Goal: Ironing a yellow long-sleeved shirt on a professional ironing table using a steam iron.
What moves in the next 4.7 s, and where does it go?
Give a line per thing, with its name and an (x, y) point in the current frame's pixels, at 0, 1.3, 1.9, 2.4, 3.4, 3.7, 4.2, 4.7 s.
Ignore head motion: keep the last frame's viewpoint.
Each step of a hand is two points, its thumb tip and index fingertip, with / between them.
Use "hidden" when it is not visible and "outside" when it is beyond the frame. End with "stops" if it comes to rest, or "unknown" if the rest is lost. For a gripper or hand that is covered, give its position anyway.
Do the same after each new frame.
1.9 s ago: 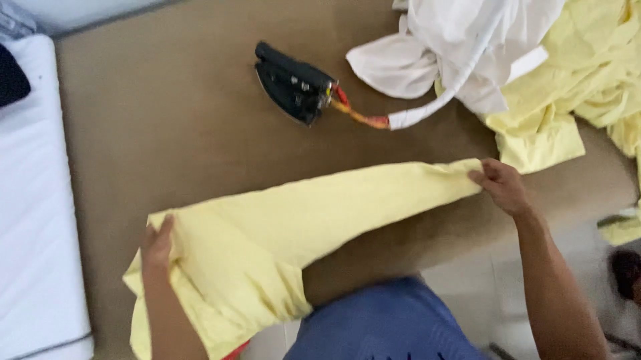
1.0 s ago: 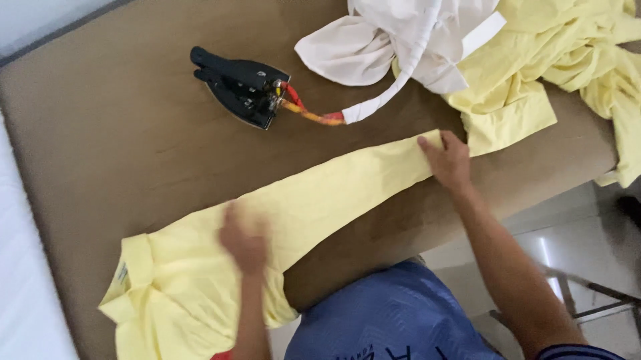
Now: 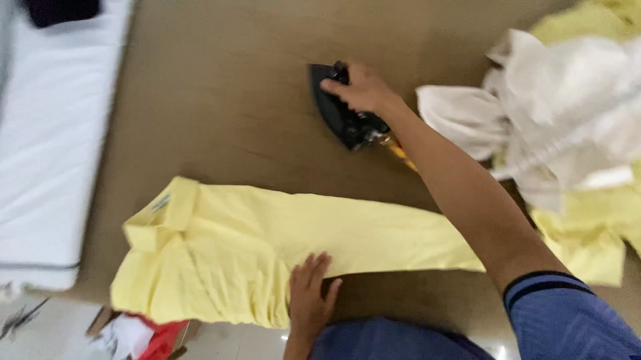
yellow long-sleeved shirt: (245, 250) (214, 250) (226, 242) (242, 257) (346, 256) (301, 251) outside (435, 279)
black steam iron: (344, 105) (323, 271) (284, 230) (264, 210) (383, 155) (343, 101) stops
left hand: (338, 282)/(329, 259) (269, 264)/(264, 227) (192, 207)/(195, 190) (151, 248)/(140, 233) (312, 261)/(308, 244) (317, 291)/(315, 277) outside (172, 275)/(169, 269)
right hand: (327, 87)/(339, 78) (282, 272)/(309, 256) (242, 225)/(275, 211) (218, 200)/(243, 198) (361, 139)/(385, 130) (350, 242)/(352, 253) (520, 324)/(524, 312) (462, 187)/(466, 192)

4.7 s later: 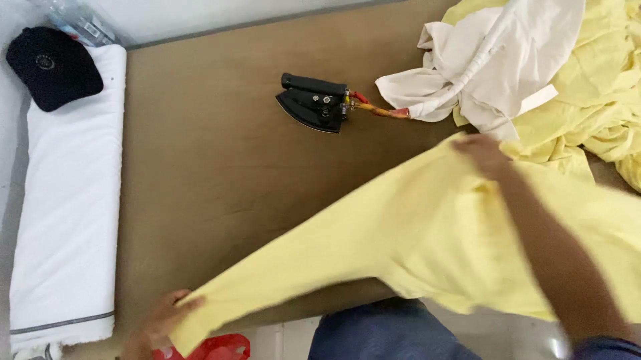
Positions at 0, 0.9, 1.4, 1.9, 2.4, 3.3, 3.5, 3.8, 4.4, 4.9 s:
yellow long-sleeved shirt: (446, 230) (417, 226) (410, 230) (391, 243) (410, 233) (423, 244) (405, 253) (387, 249) (388, 223) (391, 218)
black steam iron: (314, 103) (314, 103) (307, 100) (413, 213) (369, 151) (346, 110) (346, 110) (346, 110) (338, 99) (293, 266)
left hand: (207, 304)/(202, 301) (368, 181)/(358, 190) (371, 179)/(364, 184) (365, 173)/(360, 181) (325, 195)/(320, 200) (174, 304)/(176, 314) (182, 290)/(184, 289) (192, 279)/(179, 274) (197, 282)/(181, 277) (190, 289)/(187, 275)
right hand: (442, 152)/(447, 156) (415, 147)/(433, 143) (299, 89)/(310, 84) (398, 197)/(421, 203) (353, 127)/(371, 135) (392, 192)/(398, 165) (391, 192)/(398, 166) (365, 203)/(369, 174) (335, 88)/(340, 82) (292, 282)/(316, 266)

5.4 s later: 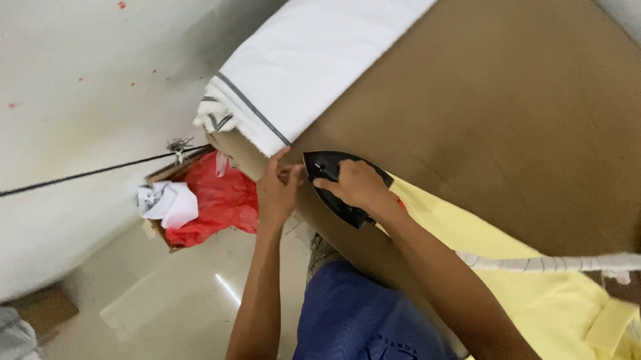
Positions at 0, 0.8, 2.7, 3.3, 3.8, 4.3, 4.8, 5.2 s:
yellow long-sleeved shirt: (531, 300) (531, 300) outside (488, 293) (500, 305) (484, 302) (497, 311) (541, 302)
black steam iron: (346, 185) (489, 269) (603, 185) stops
left hand: (300, 167)/(293, 148) (384, 191)/(381, 169) (350, 273)/(345, 259) (350, 199)/(324, 181) (376, 248)/(356, 227) (353, 257)/(344, 239) (360, 245)/(354, 222) (531, 217)/(531, 195)
right hand: (320, 179)/(343, 180) (465, 270)/(478, 273) unknown

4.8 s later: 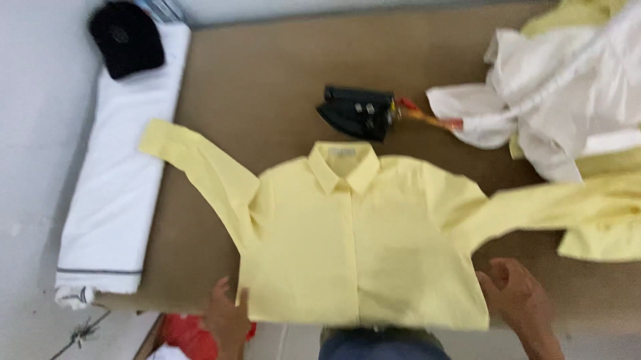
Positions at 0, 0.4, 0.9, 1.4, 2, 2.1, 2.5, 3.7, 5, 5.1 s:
yellow long-sleeved shirt: (356, 255) (345, 227) (323, 183) (320, 208) (320, 208) (320, 208) (320, 208) (309, 235) (360, 239) (367, 234)
black steam iron: (358, 112) (358, 112) (358, 112) (357, 93) (333, 142) (327, 154) (355, 195) (305, 251) (471, 295) (492, 282)
left hand: (247, 287)/(229, 274) (332, 168)/(329, 151) (326, 160)/(321, 145) (316, 170)/(307, 155) (314, 179)/(298, 159) (310, 185)/(296, 169) (332, 167)/(335, 150) (223, 221)/(223, 224) (480, 196)/(475, 188) (468, 195)/(459, 182)
right hand: (478, 272)/(490, 261) (363, 169)/(363, 153) (351, 136)/(355, 120) (341, 93)/(361, 90) (303, 135)/(331, 131) (293, 143)/(319, 142) (338, 187)/(358, 181) (258, 269)/(283, 254) (452, 289)/(469, 290) (478, 273)/(496, 274)

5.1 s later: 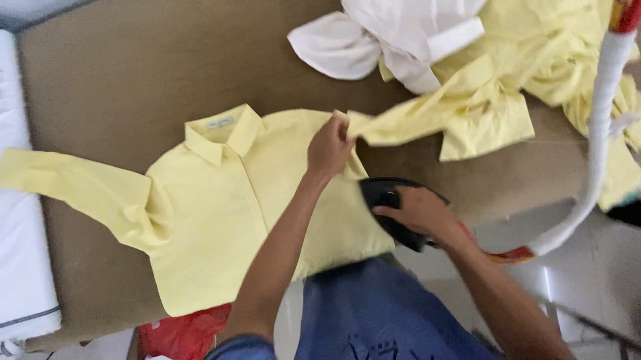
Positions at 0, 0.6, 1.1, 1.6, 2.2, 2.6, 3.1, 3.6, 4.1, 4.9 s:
yellow long-sleeved shirt: (255, 210) (261, 222) (207, 132) (229, 150) (207, 154) (219, 148) (216, 157) (217, 150) (210, 152) (218, 169)
black steam iron: (403, 211) (431, 168) (431, 168) (431, 168) (431, 168) (431, 168) (431, 168) (431, 168) (396, 151) (364, 169)
left hand: (353, 139)/(344, 128) (171, 179)/(166, 188) (85, 48)/(76, 46) (216, 190)/(203, 181) (238, 281)/(228, 253) (244, 280)/(245, 273) (306, 154)/(303, 144) (301, 61)/(294, 60) (369, 201)/(349, 176) (286, 248)/(283, 254)
right hand: (375, 210)/(397, 204) (308, 120)/(314, 115) outside (387, 122)/(399, 114) (319, 178)/(323, 174) (379, 189)/(376, 180) (366, 193)/(361, 185) (369, 208)/(366, 198) (367, 145)/(374, 130) (330, 164)/(338, 140)

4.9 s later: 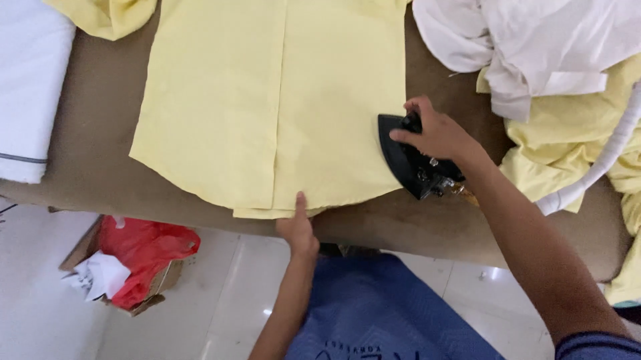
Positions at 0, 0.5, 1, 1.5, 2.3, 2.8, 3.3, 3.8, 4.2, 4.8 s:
yellow long-sleeved shirt: (280, 80) (279, 86) (285, 80) (280, 79) (282, 72) (272, 73) (277, 63) (280, 73) (277, 78) (276, 71)
black steam iron: (416, 155) (382, 190) (338, 207) (310, 205) (456, 105) (437, 104) (437, 104) (445, 111) (303, 88) (267, 156)
left hand: (302, 194)/(292, 199) (273, 195)/(270, 203) (255, 187)/(256, 197) (250, 194)/(223, 201) (339, 215)/(328, 196) (306, 209)/(306, 194) (258, 197)/(263, 190) (267, 217)/(266, 207) (265, 207)/(266, 208) (259, 217)/(252, 219)
right hand: (396, 131)/(412, 113) (358, 205)/(380, 192) (305, 216)/(323, 192) (270, 216)/(293, 198) (414, 136)/(422, 112) (308, 190)/(310, 173) (264, 223)/(270, 208) (442, 80)/(464, 94) (294, 60)/(314, 63) (247, 130)/(275, 129)

